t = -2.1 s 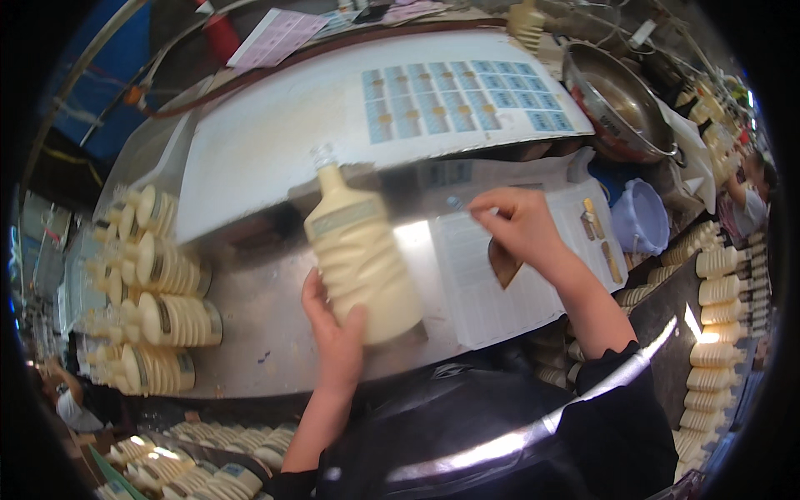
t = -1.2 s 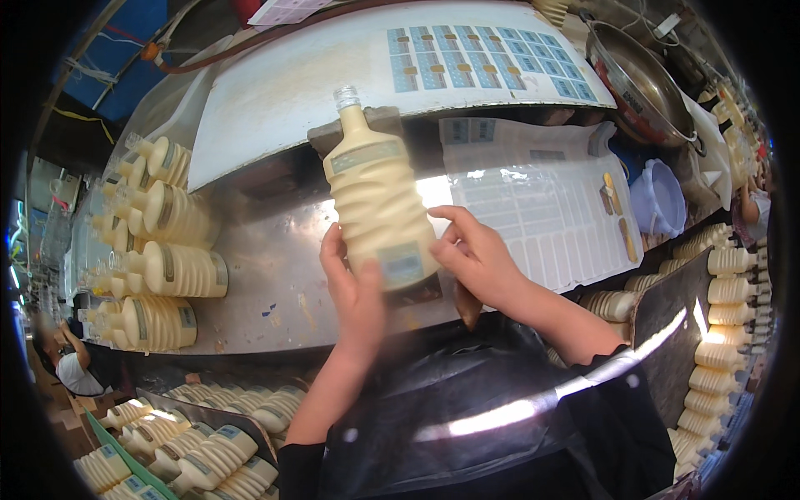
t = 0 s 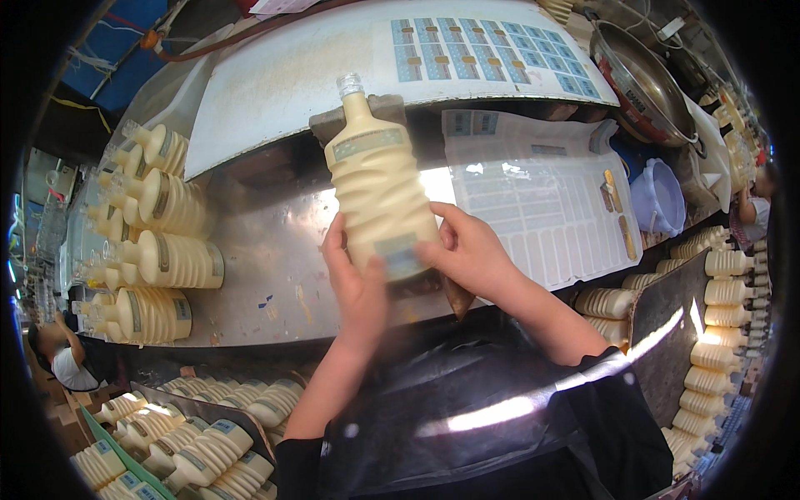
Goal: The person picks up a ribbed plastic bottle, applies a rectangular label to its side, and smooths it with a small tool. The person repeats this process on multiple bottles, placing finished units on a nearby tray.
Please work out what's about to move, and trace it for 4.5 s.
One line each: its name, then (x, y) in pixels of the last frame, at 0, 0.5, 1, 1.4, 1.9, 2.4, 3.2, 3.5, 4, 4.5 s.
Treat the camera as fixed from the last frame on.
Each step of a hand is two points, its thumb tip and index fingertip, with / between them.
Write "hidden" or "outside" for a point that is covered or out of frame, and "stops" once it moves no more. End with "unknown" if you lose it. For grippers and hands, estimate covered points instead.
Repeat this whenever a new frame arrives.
brown flat scraper: (458, 296) (457, 296) (454, 296) (458, 292) (461, 290) (448, 274) (424, 246) (431, 245) (412, 285) (384, 259)
left hand: (380, 253)/(341, 215) (396, 259)/(343, 216) (402, 261)/(346, 219) (389, 250)/(345, 215) (392, 252)/(345, 214) (380, 259)/(340, 222) (383, 237)/(350, 212) (385, 238)/(350, 212) (380, 240)/(350, 214) (345, 242)/(347, 216)
right hand: (414, 250)/(426, 212) (413, 251)/(425, 215) (413, 250)/(427, 215) (415, 247)/(425, 211) (427, 235)/(426, 209) (427, 251)/(417, 234) (433, 244)/(443, 216) (438, 243)/(448, 213) (436, 287)/(425, 288) (399, 271)/(393, 253)

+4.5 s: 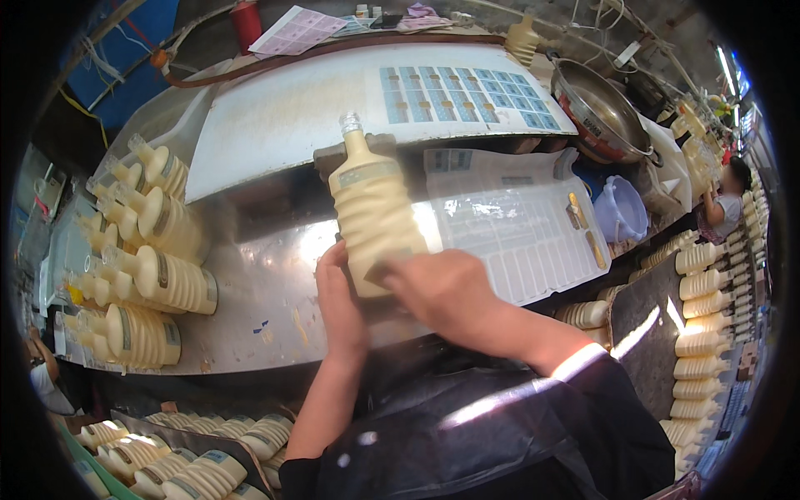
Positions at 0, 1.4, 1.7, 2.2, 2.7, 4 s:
brown flat scraper: (382, 274) (548, 256) (538, 305) (542, 298) hidden hidden
gold strip label: (576, 209) (578, 204) (557, 227) (547, 249) (547, 263) (387, 158)
left hand: (343, 264)/(342, 243) (372, 291)/(354, 247) (373, 289)/(353, 247) (386, 293)/(365, 256) (410, 300)/(415, 286) (348, 185)/(346, 190)
right hand: (396, 285)/(391, 268) (557, 227)/(562, 226) (553, 266)/(553, 257) (549, 263)/(542, 246) (551, 300)/(549, 277) (413, 172)/(415, 176)

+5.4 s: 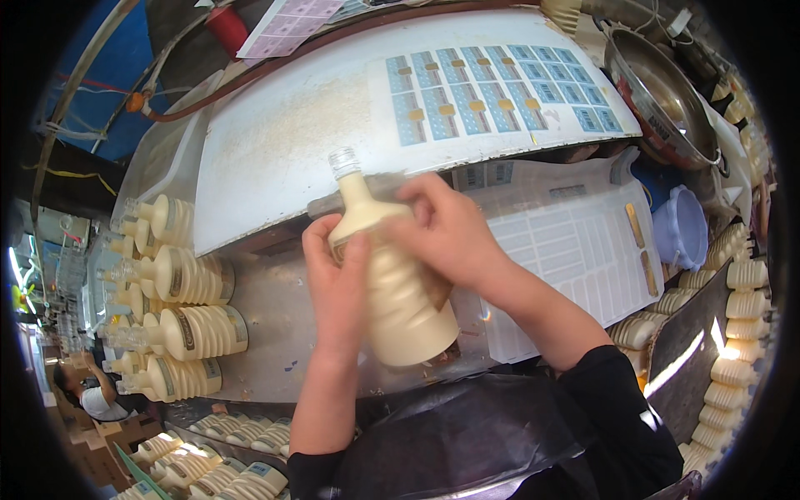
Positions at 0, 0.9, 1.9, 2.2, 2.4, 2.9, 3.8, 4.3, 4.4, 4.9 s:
brown flat scraper: (438, 289) (439, 287) (446, 282) (446, 282) (445, 282) (451, 277) (448, 277) (453, 270) (453, 270) (470, 241)
right hand: (399, 215)/(410, 198) (395, 227)/(393, 207) (402, 218)/(391, 208) (402, 219)/(391, 207) (402, 220)/(391, 207) (401, 213)/(392, 203) (400, 215)/(394, 204) (404, 210)/(395, 201) (405, 207)/(394, 202) (445, 181)/(422, 190)

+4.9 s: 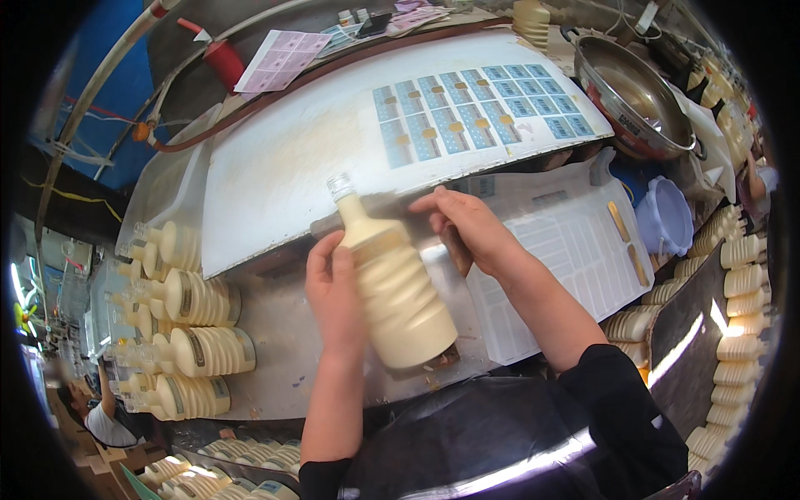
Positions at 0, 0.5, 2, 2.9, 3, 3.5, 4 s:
brown flat scraper: (458, 251) (434, 290) (444, 286) (445, 287) (446, 286) (460, 283) (446, 273)
left hand: (344, 248)/(343, 234) (324, 257)/(339, 241) (334, 256)/(350, 239) (337, 253)/(352, 236) (334, 254)/(351, 235) (395, 275)/(359, 244) (364, 248)/(359, 237)
right hand: (430, 198)/(410, 208) (386, 238)/(382, 227) (395, 236)/(397, 223) (396, 237)/(398, 225) (396, 236)/(398, 223) (417, 244)/(411, 229) (401, 223)/(400, 220)

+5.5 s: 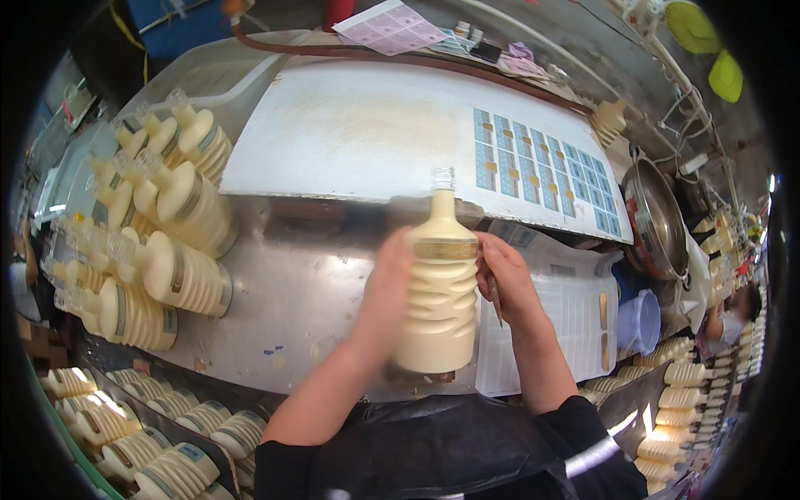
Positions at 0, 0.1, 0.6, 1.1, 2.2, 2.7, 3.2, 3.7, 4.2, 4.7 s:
cream ribbed plastic bottle: (439, 290) (437, 289) (429, 289) (428, 291) (432, 289) (429, 290) (431, 307) (436, 293) (432, 290) (431, 317)
brown flat scraper: (494, 297) (491, 303) (477, 308) (472, 305) (485, 221) (471, 216) (435, 197) (460, 207) (489, 213) (425, 194)
gold strip label: (444, 250) (443, 250) (426, 249) (425, 248) (433, 248) (430, 247) (433, 248) (436, 249) (435, 247) hidden
left hand: (394, 243)/(412, 233) (398, 244)/(416, 235) (376, 236)/(409, 230) (388, 238)/(400, 226) (430, 301)/(390, 239) (412, 242)/(399, 228) (394, 233)/(413, 229) (404, 238)/(409, 232) (401, 235)/(404, 229) (395, 232)/(414, 230)
right hand: (484, 240)/(462, 234) (480, 246)/(459, 233) (467, 246)/(453, 230) (460, 241)/(450, 234) (488, 221)/(493, 195) (479, 221)/(486, 190) (452, 217)/(455, 178) (464, 216)/(474, 181) (494, 221)/(503, 191) (430, 221)/(440, 183)

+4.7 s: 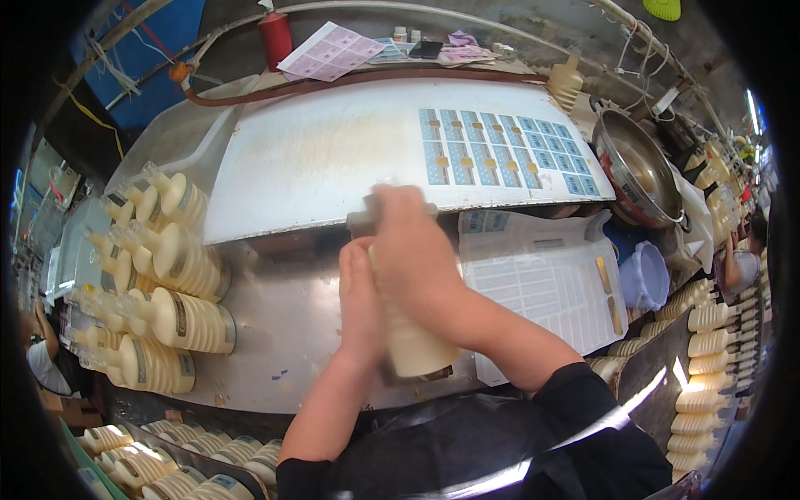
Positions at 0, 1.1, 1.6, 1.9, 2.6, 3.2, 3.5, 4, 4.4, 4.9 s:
cream ribbed plastic bottle: (410, 319) (397, 301) (413, 310) (410, 294) (405, 292) (402, 293) (402, 292) (391, 289) (395, 292) (430, 298)
brown flat scraper: (372, 206) (395, 200) (385, 211) (439, 222) (530, 244) (567, 282) (552, 326) (561, 287) (563, 331) (560, 393)
gold strip label: hidden (371, 255) (387, 253) (398, 252) (392, 253) (386, 249) (386, 248) (375, 244) (379, 242) (418, 254)
long blue label with gold seal: (528, 167) (528, 167) (528, 167) (528, 167) (530, 169) (594, 223) (592, 226) (580, 239) (580, 314) (579, 350)
left hand: (357, 247)/(379, 240) (346, 257)/(360, 243) (415, 302)/(365, 252) (404, 311)/(356, 252) (394, 325)/(348, 278) (391, 319)/(347, 274) (388, 320)/(346, 275) (372, 318)/(341, 271) (376, 315)/(344, 272) (435, 345)/(432, 317)
right hand: (382, 230)/(384, 193) (406, 221)/(408, 185) (398, 231)/(401, 200) (455, 234)/(459, 202) (537, 206)/(528, 184) (581, 261)/(584, 243) (562, 295)/(563, 281) (574, 266)/(574, 249) (549, 353)/(563, 329) (563, 357)/(562, 351)

